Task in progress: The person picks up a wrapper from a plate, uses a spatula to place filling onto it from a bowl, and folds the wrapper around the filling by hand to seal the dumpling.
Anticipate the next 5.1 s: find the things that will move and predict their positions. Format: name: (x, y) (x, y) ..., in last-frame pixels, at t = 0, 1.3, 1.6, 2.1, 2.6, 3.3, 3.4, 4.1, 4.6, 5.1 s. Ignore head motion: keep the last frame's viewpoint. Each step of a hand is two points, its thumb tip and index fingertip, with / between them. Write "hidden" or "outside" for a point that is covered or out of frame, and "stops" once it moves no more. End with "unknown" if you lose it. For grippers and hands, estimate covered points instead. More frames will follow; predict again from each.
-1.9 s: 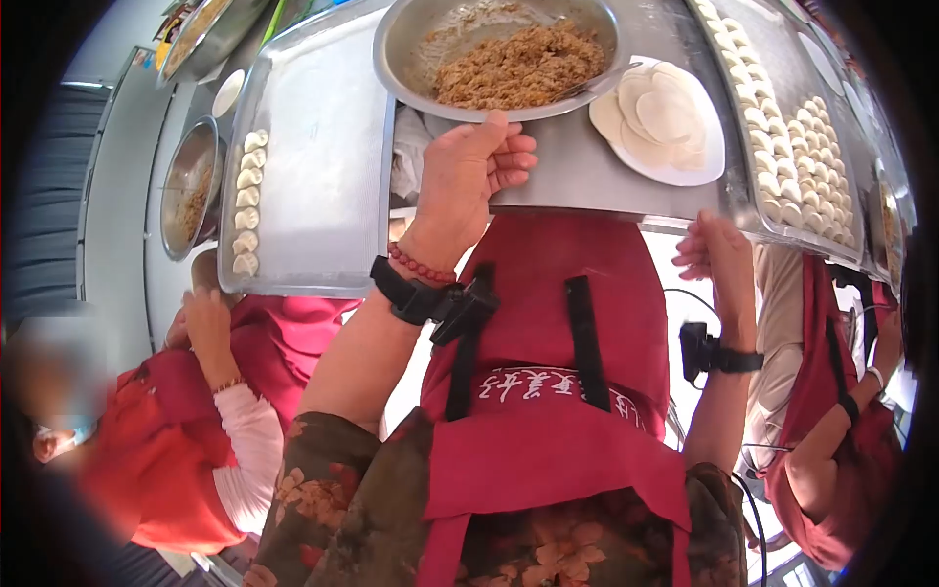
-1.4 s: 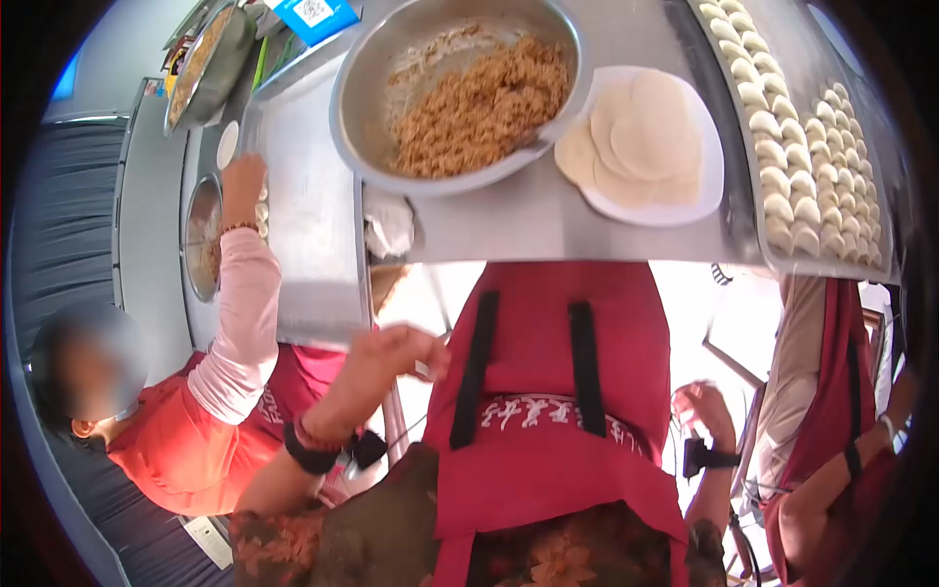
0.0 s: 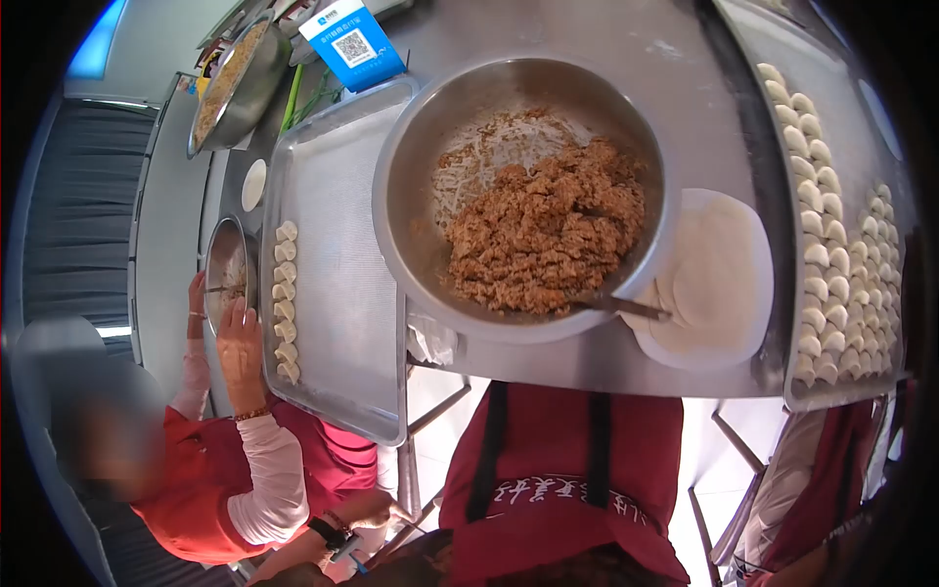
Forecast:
large steel bowl of filling: (525, 198) (523, 181) (528, 196) (529, 210) (552, 214) (551, 200) stops
round dumpling wrapper: (710, 289) (710, 289) (710, 289) (710, 289) (710, 289) (710, 333) (709, 350) (550, 455) (490, 441) (500, 426)
flat metal spatula: (616, 305) (616, 305) (616, 305) (616, 305) (616, 305) (616, 305) (616, 305) (616, 305) (563, 357) (653, 294)
left hand: (380, 517)/(409, 518) (519, 316)/(546, 319) (501, 334)/(529, 336) (486, 346)/(507, 358) (488, 350)/(503, 360) (499, 384)/(527, 403) (528, 406)/(553, 424) (518, 436)/(579, 440) (479, 441)/(514, 419) (484, 410)/(517, 402)
right hand: (649, 531)/(654, 533) (734, 353)/(752, 328) (716, 305)/(731, 269) (716, 213)/(720, 187) (735, 287)/(749, 257) (709, 320)/(714, 310) (716, 337)/(720, 331) (604, 445)/(619, 434) (549, 403)/(554, 394) (694, 360)/(695, 347)

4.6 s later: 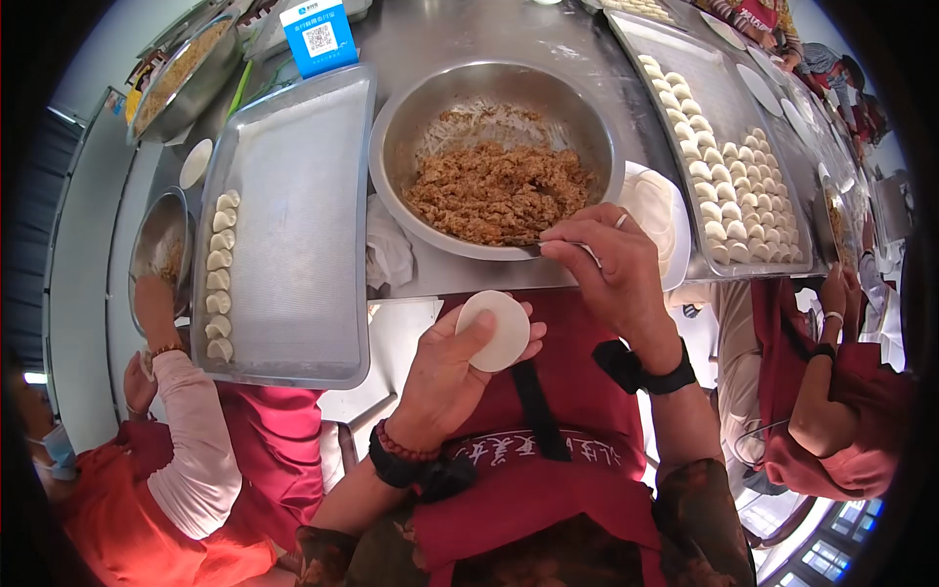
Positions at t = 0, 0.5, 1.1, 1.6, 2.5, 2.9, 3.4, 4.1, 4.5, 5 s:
round dumpling wrapper: (493, 330) (485, 309) (466, 286) (427, 292) (384, 276) (400, 293) (396, 298) (425, 290) (429, 265) (416, 257)
flat metal spatula: (540, 244) (592, 195) (587, 216) (578, 217) (530, 285) (536, 272) (530, 264) (546, 212) (536, 219) (532, 235)
left hand: (491, 313)/(512, 302) (480, 300)/(505, 296) (460, 277)/(497, 273) (436, 271)/(485, 268) (395, 235)/(452, 222) (401, 253)/(459, 231) (395, 261)/(461, 242) (400, 277)/(459, 271) (407, 263)/(460, 248) (406, 253)/(456, 234)
right hand: (552, 249)/(555, 240) (645, 192)/(641, 190) (621, 200)/(614, 205) (619, 195)/(606, 204) (596, 343)/(602, 303) (615, 247)/(596, 247) (622, 239)/(598, 244) (617, 210)/(602, 202) (600, 209)/(587, 207) (608, 218)/(590, 222)

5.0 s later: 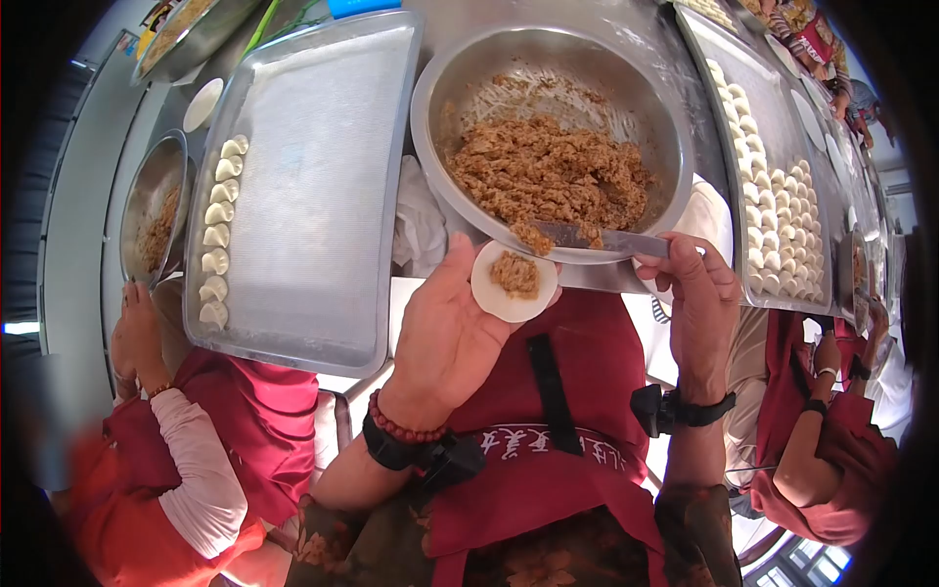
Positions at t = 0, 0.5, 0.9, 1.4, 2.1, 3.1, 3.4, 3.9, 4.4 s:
round dumpling wrapper: (514, 279) (501, 284) (502, 293) (500, 290) (530, 304) (574, 357) (576, 362) (567, 358) (584, 349)
flat metal spatula: (599, 239) (555, 299) (560, 309) (555, 318) (624, 227) (645, 233) stops
left hand: (453, 237)/(511, 221) (440, 245)/(506, 233) (440, 251)/(511, 253) (436, 255)/(503, 249) (467, 259)/(538, 263) (534, 305)/(594, 308) (603, 385)/(602, 327) (586, 370)/(595, 324) (564, 358)/(590, 312)
right hand: (683, 239)/(659, 236) (596, 372)/(610, 342) (602, 384)/(615, 361) (608, 387)/(618, 366) (649, 237)/(653, 220) (595, 379)/(603, 366) (590, 371)/(600, 359) (587, 359)/(592, 338) (605, 359)/(583, 319)

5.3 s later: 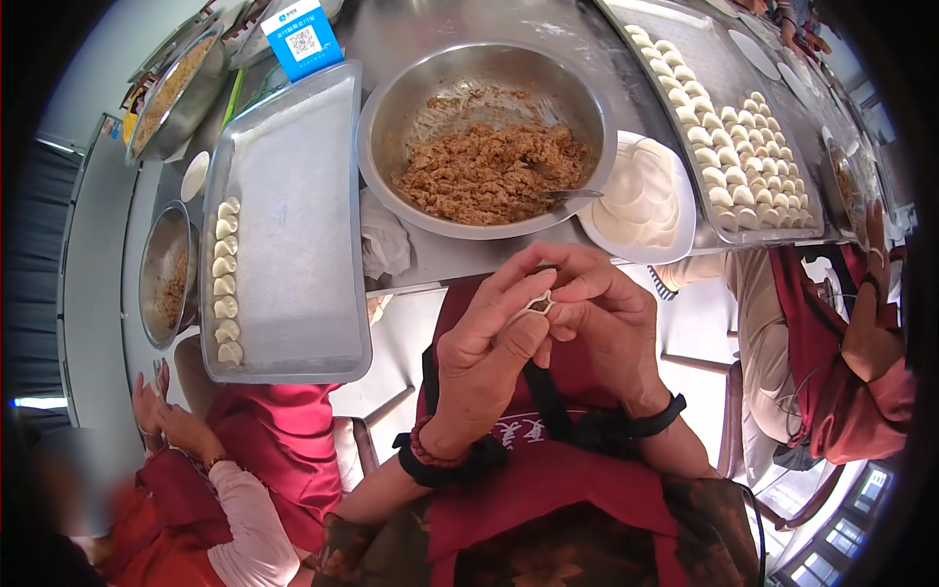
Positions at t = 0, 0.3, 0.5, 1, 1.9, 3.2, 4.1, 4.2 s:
round dumpling wrapper: (534, 307) (543, 310) (542, 311) (545, 316) (518, 336) (511, 342) (499, 333) (499, 335)
left hand: (530, 316)/(546, 270) (546, 318)/(543, 257) (550, 318)/(549, 259) (542, 321)/(560, 286) (466, 285)/(541, 295) (460, 287)/(538, 301) (464, 285)/(532, 288) (468, 284)/(535, 288)
right hand: (556, 309)/(558, 293) (564, 310)/(555, 291) (567, 312)/(561, 294) (556, 321)/(555, 300) (542, 331)/(544, 322) (530, 339)/(530, 330) (518, 340)/(519, 322) (519, 343)/(514, 321)

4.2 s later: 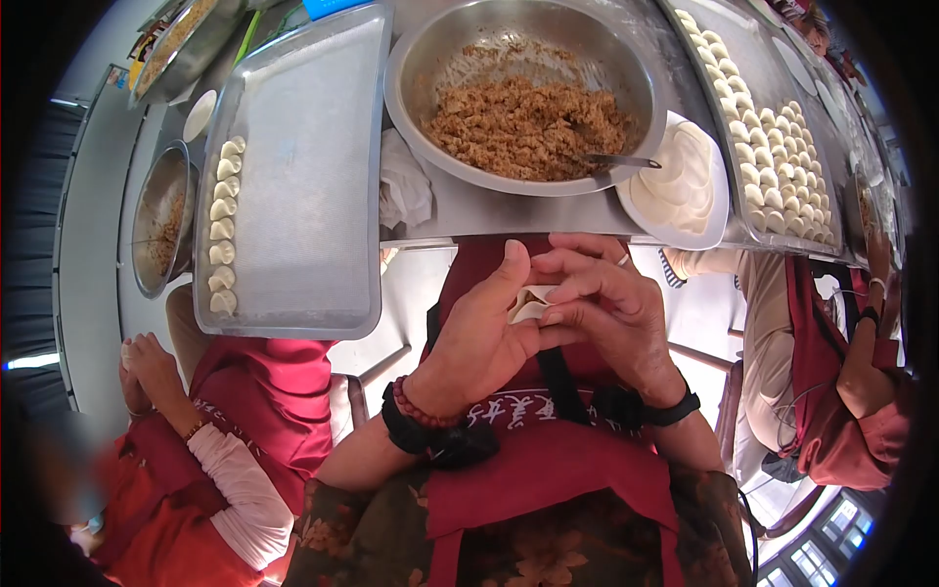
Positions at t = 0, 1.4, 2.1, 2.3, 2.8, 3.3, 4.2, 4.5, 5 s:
round dumpling wrapper: (531, 302) (559, 297) (560, 290) (563, 287) (571, 290) (575, 288) (578, 299) stops
left hand: (503, 243)/(574, 255) (538, 256)/(582, 259) (517, 248)/(574, 255) (520, 248)/(578, 250) (539, 257)/(586, 264) (523, 250)/(577, 253) (526, 241)/(592, 254) (518, 241)/(588, 253) (516, 242)/(586, 253)
right hand: (550, 313)/(550, 288) (557, 303)/(563, 279) (564, 293)/(565, 277) (563, 294)/(563, 277) (566, 295)/(567, 275) (569, 286)/(568, 273) (569, 296)/(564, 286) stops

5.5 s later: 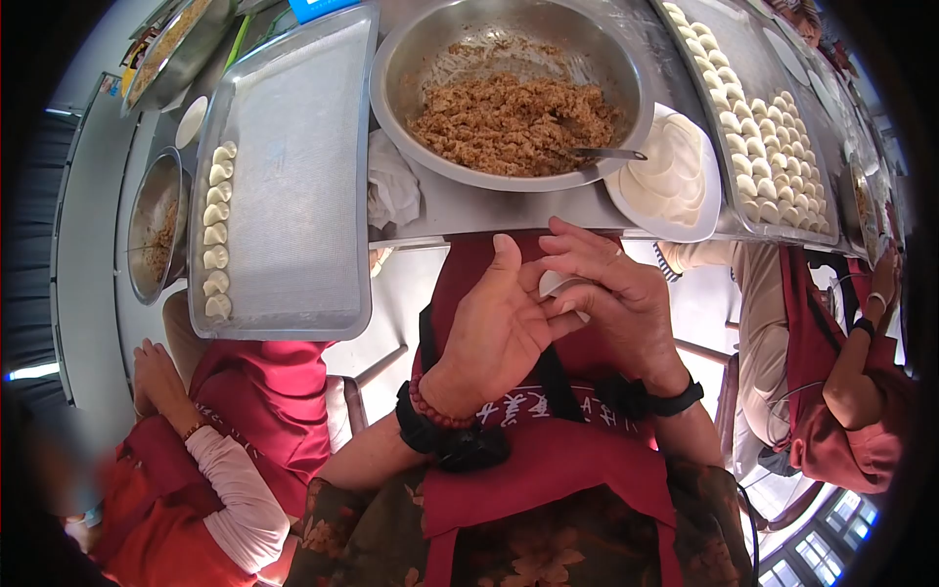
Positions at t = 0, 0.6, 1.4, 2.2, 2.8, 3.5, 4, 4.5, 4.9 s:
round dumpling wrapper: (562, 288) (556, 283) (568, 283) (574, 288) (579, 288) (565, 286) (566, 295) (560, 315) hidden
left hand: (493, 238)/(570, 245) (495, 239)/(565, 243) (535, 262)/(570, 254) (541, 260)/(585, 245) (536, 250)/(595, 239) (523, 247)/(579, 236) (527, 246)/(584, 244) (530, 242)/(588, 254) (538, 252)/(601, 275)
right hand: (559, 293)/(552, 272) (559, 292)/(552, 265) (570, 287)/(566, 263) (578, 301)/(578, 275) (583, 295)/(590, 267) (590, 284)/(599, 263) (577, 302)/(575, 278) (569, 324)/(565, 302) (565, 352)/(565, 337)

